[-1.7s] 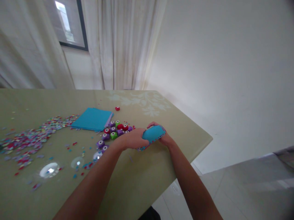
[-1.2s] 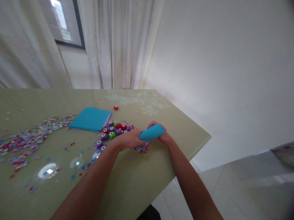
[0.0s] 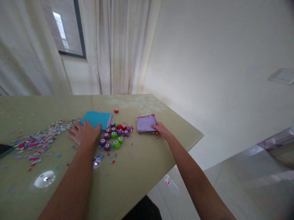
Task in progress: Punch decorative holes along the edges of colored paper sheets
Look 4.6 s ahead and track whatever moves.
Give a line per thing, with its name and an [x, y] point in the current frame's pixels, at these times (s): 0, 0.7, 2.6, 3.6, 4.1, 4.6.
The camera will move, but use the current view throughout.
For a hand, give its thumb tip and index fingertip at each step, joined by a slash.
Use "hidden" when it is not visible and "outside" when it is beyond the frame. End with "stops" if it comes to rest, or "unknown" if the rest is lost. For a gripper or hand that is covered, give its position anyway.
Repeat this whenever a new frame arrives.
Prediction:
blue-topped stack of plain paper: [97, 120] [97, 120] [97, 120] [97, 120] [97, 120] [87, 109]
left hand: [99, 123]/[85, 123] [93, 124]/[86, 121] [69, 119]/[68, 120] [87, 122]/[84, 122] [92, 121]/[87, 120] [83, 114]/[80, 112]
right hand: [149, 125]/[150, 125] [155, 125]/[157, 122] [149, 129]/[149, 125] stops

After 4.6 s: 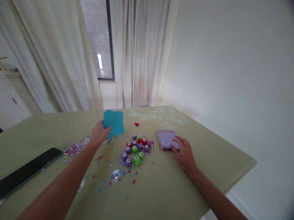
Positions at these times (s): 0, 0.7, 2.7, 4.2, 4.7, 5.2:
blue-topped stack of plain paper: [113, 123] [124, 146] [118, 149] [122, 154] [102, 161] [105, 161]
pink paper sheet: hidden hidden [132, 147] [90, 136] [97, 137] [104, 138]
left hand: [110, 127]/[108, 125] [116, 159]/[112, 145] [102, 153]/[99, 152] [80, 151]/[78, 142] [80, 151]/[93, 148] unknown
right hand: [172, 145]/[171, 141] [133, 143]/[129, 139] unknown

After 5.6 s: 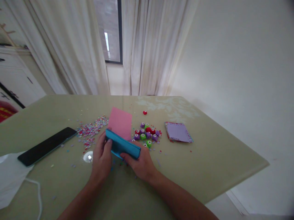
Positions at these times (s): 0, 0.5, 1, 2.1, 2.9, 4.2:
blue-topped stack of plain paper: [122, 145] [137, 132] [129, 104] [132, 113] stops
pink paper sheet: [120, 125] [93, 120] [91, 120] [145, 132] [138, 134] [151, 128]
left hand: [111, 139]/[111, 129] [97, 138]/[90, 125] [93, 136]/[86, 125] [134, 156]/[146, 148] [131, 144]/[129, 146] unknown
right hand: [121, 154]/[124, 146] [143, 131]/[142, 130] [129, 110]/[131, 106] [145, 134]/[145, 134] [147, 132]/[144, 134] [157, 125]/[155, 125]

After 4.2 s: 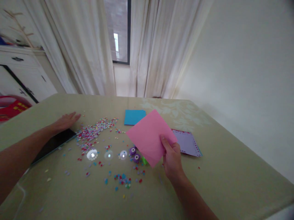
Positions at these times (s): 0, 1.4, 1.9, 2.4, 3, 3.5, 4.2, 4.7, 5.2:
pink paper sheet: [152, 137] [152, 148] [148, 145] [147, 139] [147, 139] [148, 137] [150, 135] [152, 133] [155, 132]
pile of colorful paper confetti: [94, 131] [94, 131] [84, 131] [94, 139] [105, 135] [96, 139] [98, 138] [103, 137] [102, 138]
right hand: [159, 135]/[157, 134] [157, 140]/[160, 140] [154, 138]/[156, 138] [155, 136]/[154, 136] [155, 136]/[154, 135] [155, 136]/[154, 135] [157, 135]/[156, 134] [159, 134]/[159, 134] [161, 134]/[161, 132]

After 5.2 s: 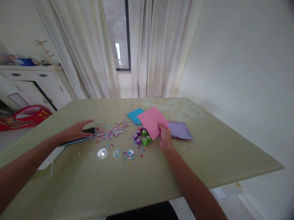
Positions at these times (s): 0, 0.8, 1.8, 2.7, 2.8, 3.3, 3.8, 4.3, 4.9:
pink paper sheet: [153, 122] [154, 123] [154, 122] [155, 121] [156, 121] [163, 117] [144, 124] [119, 123] [94, 121]
black smartphone: [78, 137] [77, 135] [59, 136] stops
cluster of colorful craft punches: [142, 135] [142, 135] [142, 135] [142, 135] [142, 135] [142, 135] [143, 133] [144, 132] [129, 137]
pile of colorful paper confetti: [113, 130] [113, 130] [118, 130] [117, 132] [121, 131] [122, 127] stops
left hand: [95, 133]/[93, 121] [82, 137]/[80, 129] [113, 131]/[111, 127] [108, 128]/[108, 125] [114, 129]/[116, 125] [120, 132]/[120, 128] [136, 134]/[138, 132] [116, 126]/[118, 132] [96, 126]/[95, 127]
right hand: [158, 123]/[158, 122] [158, 124]/[159, 124] [158, 123]/[159, 123] [160, 122]/[161, 122] [160, 123]/[161, 122] [169, 120]/[168, 121] [151, 124]/[151, 130] [146, 125]/[149, 120] [131, 124]/[132, 123]

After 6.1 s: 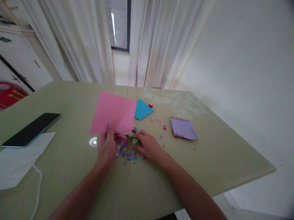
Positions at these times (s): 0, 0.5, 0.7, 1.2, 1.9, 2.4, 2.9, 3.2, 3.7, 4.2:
pink paper sheet: [114, 114] [122, 117] [126, 118] [125, 117] [124, 119] [124, 121] [122, 120] [122, 121] [121, 121] [119, 121]
green craft punch: [136, 142] [150, 129] [148, 128] [146, 133] [144, 135] [145, 133] [143, 136] [141, 137] [140, 137] [140, 135]
left hand: [112, 123]/[118, 134] [126, 129]/[127, 133] [127, 130]/[127, 137] [128, 130]/[128, 139] [128, 130]/[128, 144] [135, 134]/[131, 143] [134, 135]/[132, 137] [134, 135]/[130, 143] [134, 134]/[131, 142] [131, 133]/[131, 138]
right hand: [132, 147]/[133, 141] [142, 131]/[142, 128] [143, 131]/[142, 126] [138, 140]/[138, 133] [134, 142]/[138, 137] [141, 135]/[141, 139] [136, 143]/[135, 142] [141, 134]/[137, 144] [139, 136]/[138, 143] [140, 134]/[137, 137]

